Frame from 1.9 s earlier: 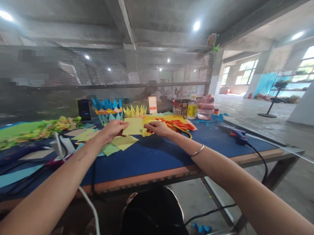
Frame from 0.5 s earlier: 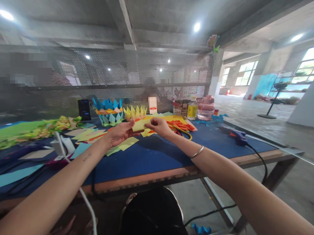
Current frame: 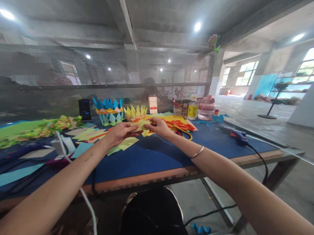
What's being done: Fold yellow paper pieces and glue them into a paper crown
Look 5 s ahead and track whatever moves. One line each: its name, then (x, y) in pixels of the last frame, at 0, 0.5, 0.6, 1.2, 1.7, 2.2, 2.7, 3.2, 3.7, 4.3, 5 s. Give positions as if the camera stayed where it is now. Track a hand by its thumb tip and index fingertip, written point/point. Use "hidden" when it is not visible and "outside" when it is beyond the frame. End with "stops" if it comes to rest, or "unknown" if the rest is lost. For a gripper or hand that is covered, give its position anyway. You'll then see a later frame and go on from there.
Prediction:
left hand: (140, 127)/(142, 126) (140, 128)/(142, 126) (140, 128)/(142, 127) (140, 128)/(141, 127) (140, 128)/(142, 127) (143, 131)/(143, 128) (143, 130)/(141, 128) (144, 132)/(142, 128) (142, 131)/(141, 127) (139, 131)/(138, 127) (143, 134)/(142, 131)
right hand: (143, 125)/(147, 124) (144, 125)/(152, 129) (144, 125)/(152, 129) (143, 126)/(152, 128) (144, 126)/(152, 129) (144, 126)/(153, 128) (141, 130)/(145, 131) (143, 132)/(143, 132) (144, 131)/(149, 132) (147, 130)/(147, 131) (142, 135)/(148, 135)

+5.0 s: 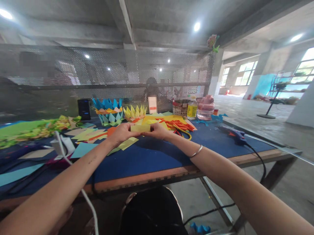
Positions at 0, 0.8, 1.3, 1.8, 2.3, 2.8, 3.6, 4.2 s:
pale yellow paper square: (140, 128) (143, 126) (145, 126) (145, 125) (144, 125) (142, 127) (138, 118) (140, 120)
left hand: (142, 134)/(142, 131) (141, 132)/(140, 128) (139, 131)/(138, 127) (138, 131)/(136, 126) (138, 123)/(140, 125) (141, 128)/(142, 129) (137, 122)/(137, 121) (140, 125)/(140, 123)
right hand: (141, 134)/(147, 135) (144, 131)/(152, 132) (145, 131)/(152, 132) (146, 130)/(152, 131) (146, 130)/(152, 131) (145, 129)/(143, 119) (141, 126)/(143, 127) (144, 127)/(146, 128)

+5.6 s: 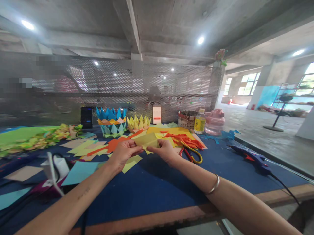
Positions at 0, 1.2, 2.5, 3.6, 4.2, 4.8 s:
pale yellow paper square: (146, 141) (148, 142) (147, 142) (146, 142) (146, 141) (138, 138)
left hand: (146, 148)/(145, 142) (143, 147)/(145, 145) (146, 148)/(145, 147) (143, 147)/(143, 149) (142, 143)/(142, 147) (138, 143)/(140, 139)
right hand: (147, 147)/(148, 146) (147, 147)/(147, 146) (146, 148)/(147, 147) (145, 150)/(146, 143) (146, 151)/(147, 143) (150, 151)/(150, 134)

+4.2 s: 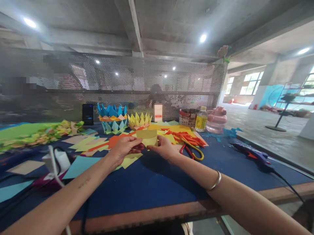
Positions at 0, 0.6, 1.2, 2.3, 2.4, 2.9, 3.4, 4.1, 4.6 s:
pale yellow paper square: (147, 138) (139, 134) (144, 136) (147, 135) (147, 135) (147, 135) (147, 135) (145, 136) (144, 137)
left hand: (143, 140)/(143, 143) (139, 139)/(141, 135) (144, 143)/(145, 140) (149, 145)/(149, 142) (148, 144)/(149, 142) (148, 144)/(149, 142) (148, 144)/(149, 141) (150, 147)/(149, 143) (150, 149)/(147, 145)
right hand: (147, 147)/(148, 139) (151, 147)/(151, 130) (147, 146)/(145, 144) (150, 142)/(152, 144) (150, 142)/(152, 144) (150, 143)/(153, 145) (150, 142)/(153, 145) (149, 145)/(152, 139) (148, 146)/(151, 139)

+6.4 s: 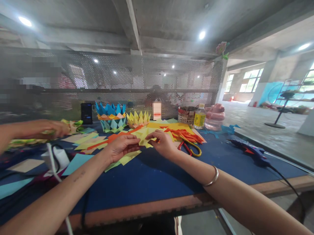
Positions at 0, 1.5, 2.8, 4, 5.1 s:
right hand: (150, 141)/(145, 140) (147, 139)/(151, 140) (151, 137)/(155, 131) (144, 148)/(141, 145) (145, 143)/(148, 143)

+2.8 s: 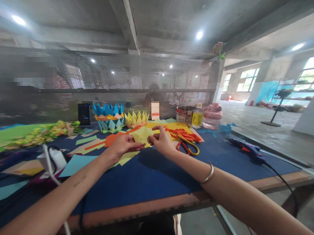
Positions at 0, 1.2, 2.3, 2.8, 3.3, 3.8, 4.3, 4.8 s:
left hand: (145, 144)/(144, 141) (139, 136)/(136, 137) (142, 146)/(146, 135) (144, 142)/(144, 140) (145, 144)/(147, 138) (144, 143)/(145, 136) (144, 144)/(143, 139) (145, 145)/(140, 142)
right hand: (149, 137)/(153, 130) (142, 148)/(140, 145) (143, 143)/(147, 143) (144, 142)/(147, 143) (145, 142)/(148, 143) (143, 141)/(151, 132) (144, 142)/(149, 130) (144, 144)/(147, 131)

